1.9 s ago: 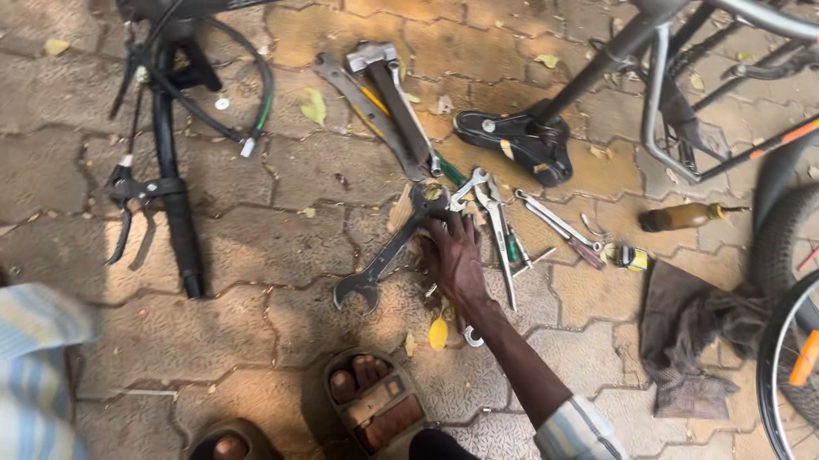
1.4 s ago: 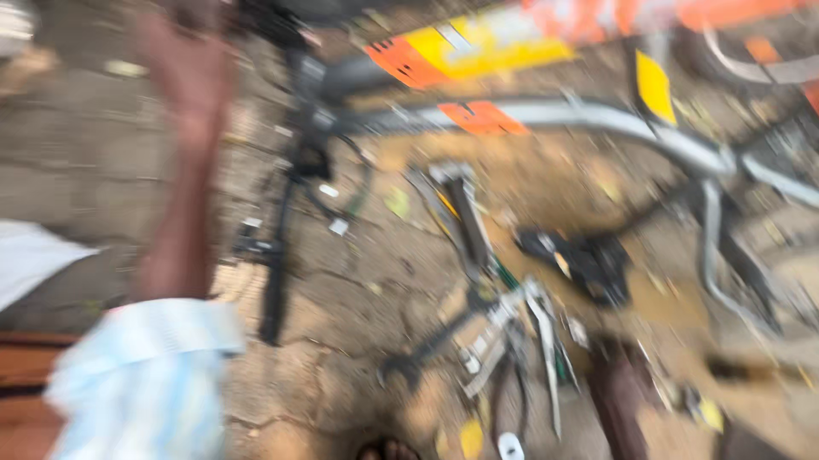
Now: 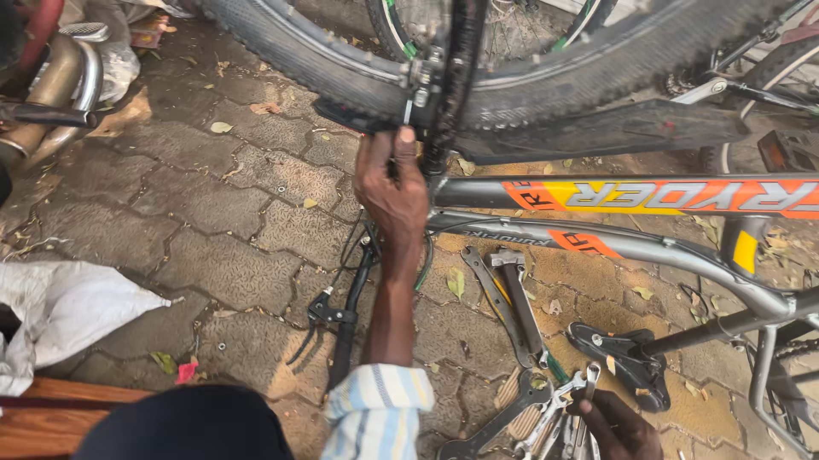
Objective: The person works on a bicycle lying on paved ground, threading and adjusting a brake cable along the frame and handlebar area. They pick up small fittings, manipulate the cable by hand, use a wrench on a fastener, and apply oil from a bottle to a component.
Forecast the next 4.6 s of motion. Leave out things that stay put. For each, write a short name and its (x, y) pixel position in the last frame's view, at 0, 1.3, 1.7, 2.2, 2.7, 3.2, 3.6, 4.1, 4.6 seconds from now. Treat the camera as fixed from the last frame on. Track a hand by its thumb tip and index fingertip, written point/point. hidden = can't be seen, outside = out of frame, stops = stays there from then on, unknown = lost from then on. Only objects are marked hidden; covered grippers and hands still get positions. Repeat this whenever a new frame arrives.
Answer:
small silver wrench: (589, 388) (456, 331) (469, 339) (448, 357) (431, 357) (407, 349) stops
black brake lever: (307, 340) (307, 340) (307, 340) (307, 340) (307, 340) (313, 336) stops
black brake cable: (406, 125) (376, 145) (383, 147) (463, 134) stops
left hand: (403, 131)/(408, 141) (384, 149)/(395, 134) (386, 131)/(399, 127) (384, 163)/(383, 147) (308, 232)/(309, 222) (298, 218)/(294, 223) (300, 228)/(305, 228) stops
right hand: (583, 405)/(579, 395) (460, 358)/(456, 354) (475, 362)/(471, 363) (462, 379)/(464, 380) (440, 373)/(452, 372) (326, 393)/(297, 376) (347, 384)/(325, 378) (341, 383)/(320, 372) (333, 380)/(307, 360)

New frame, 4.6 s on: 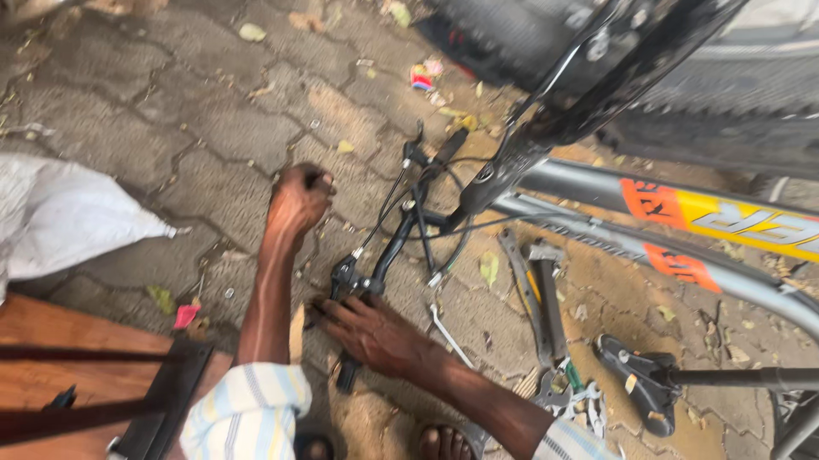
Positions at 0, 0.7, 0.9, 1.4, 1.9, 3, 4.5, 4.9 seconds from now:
black brake lever: (334, 291) (329, 309) (327, 306) (328, 302) (332, 302) hidden (324, 308) (324, 308)
black brake cable: (527, 102) (527, 102) (527, 102) (527, 102) (527, 102) (524, 91) (520, 113) (505, 113)
left hand: (332, 170)/(333, 173) (324, 169)/(326, 172) (313, 187)/(323, 176) (326, 202)/(331, 196) (324, 200)/(325, 197) (542, 63)/(544, 39) (491, 120)/(490, 105) (512, 132)/(503, 107)
right hand: (344, 345)/(319, 320) (348, 352)/(331, 331) (349, 347)/(327, 324) (347, 346)/(319, 323) (358, 352)/(326, 338) (339, 359)/(323, 340) (456, 340)/(457, 334) (496, 187)/(517, 144)

